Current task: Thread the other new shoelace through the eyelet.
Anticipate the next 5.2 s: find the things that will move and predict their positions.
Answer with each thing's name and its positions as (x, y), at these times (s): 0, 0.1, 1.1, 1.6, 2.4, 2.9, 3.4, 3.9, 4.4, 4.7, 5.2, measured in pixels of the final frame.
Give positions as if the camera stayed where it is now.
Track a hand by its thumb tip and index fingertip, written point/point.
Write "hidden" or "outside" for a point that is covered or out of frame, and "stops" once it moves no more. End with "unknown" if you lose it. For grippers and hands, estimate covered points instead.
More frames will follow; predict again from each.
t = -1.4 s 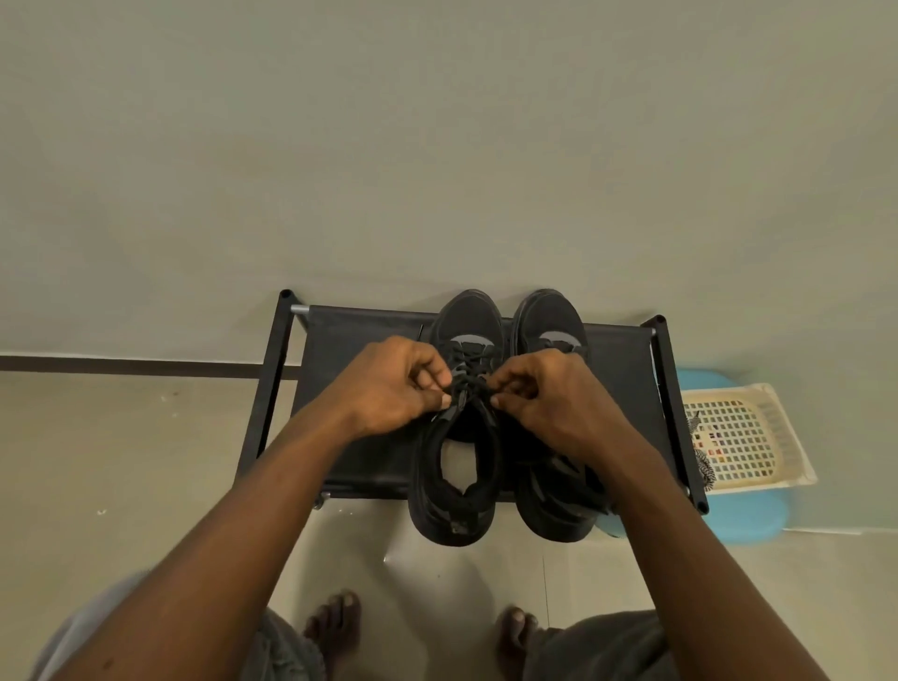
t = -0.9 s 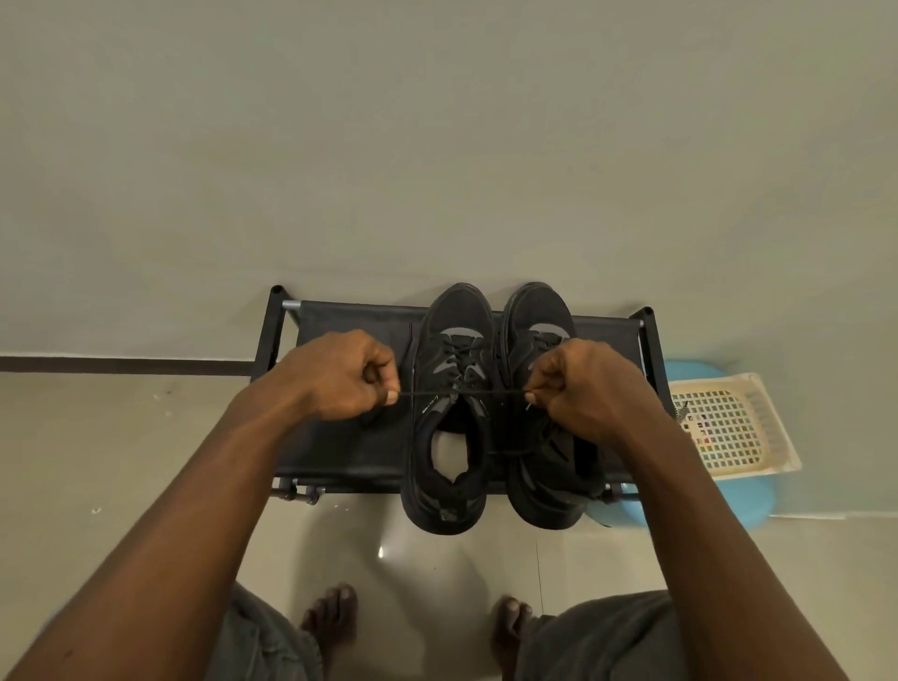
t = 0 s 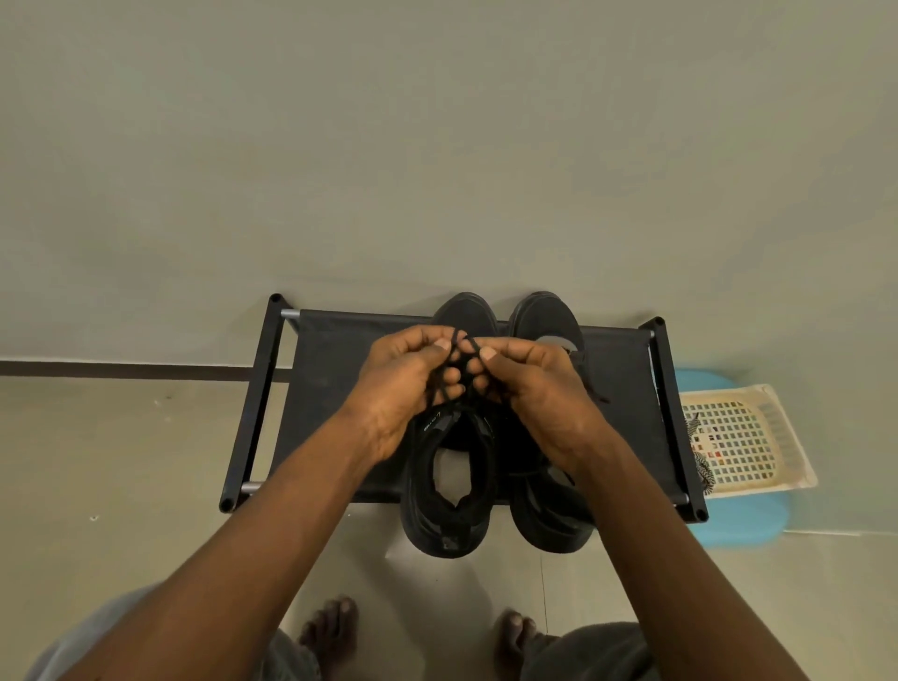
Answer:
black sneaker: (453, 425) (452, 424) (456, 424) (456, 423) (456, 424) (456, 429) (455, 430) (465, 635) outside (462, 597) (458, 526)
black sneaker: (544, 463) (544, 463) (544, 463) (544, 463) (544, 463) (544, 463) (556, 463) outside outside (558, 665) (534, 561)
black shoelace: (460, 359) (460, 360) (479, 362) (478, 364) (472, 372) (470, 393) (463, 387) (473, 549) (457, 653) (475, 538) hidden
left hand: (448, 344)/(467, 343) (449, 354)/(467, 345) (474, 368)/(481, 378) (479, 384)/(479, 396) (445, 369)/(436, 377) (412, 388)/(390, 385) (438, 469)/(426, 433) (396, 641)/(410, 633) outside (440, 601)/(436, 570) (434, 489)/(421, 491)
right hand: (482, 354)/(462, 349) (478, 361)/(463, 349) (476, 363)/(493, 366) (487, 358)/(500, 364) (512, 354)/(532, 367) (537, 370)/(556, 386) (580, 483)/(592, 488) outside outside (574, 607)/(584, 611) (559, 507)/(580, 509)

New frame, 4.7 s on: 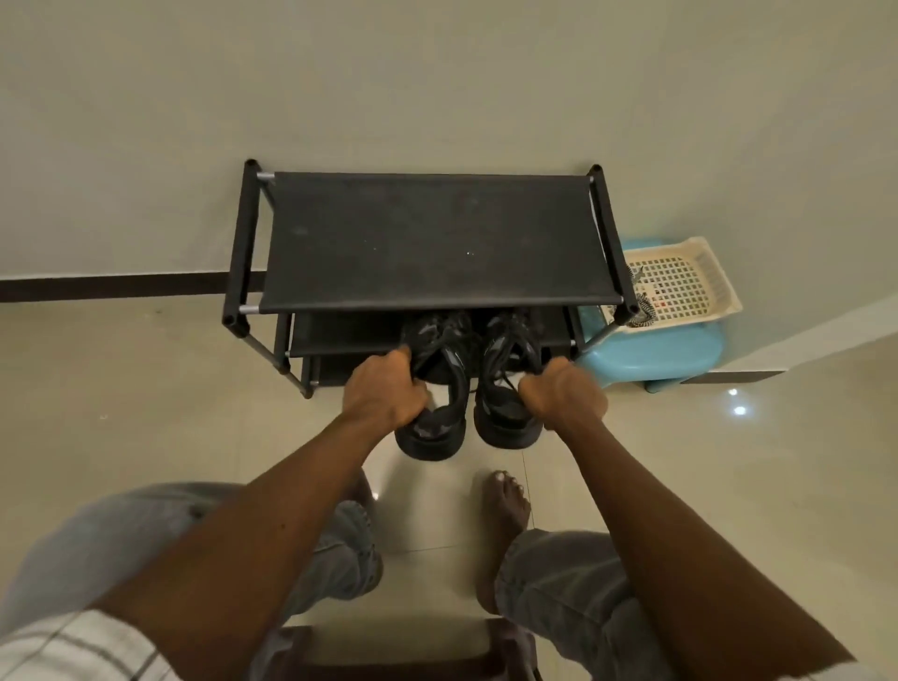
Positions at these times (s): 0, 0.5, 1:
black sneaker: (436, 382) (434, 355) (434, 346)
black sneaker: (508, 376) (495, 352) (496, 341)
left hand: (418, 383)/(414, 366) (410, 325)/(399, 331) (407, 325)/(405, 342)
right hand: (530, 380)/(539, 389) (520, 332)/(539, 338) (526, 318)/(534, 339)

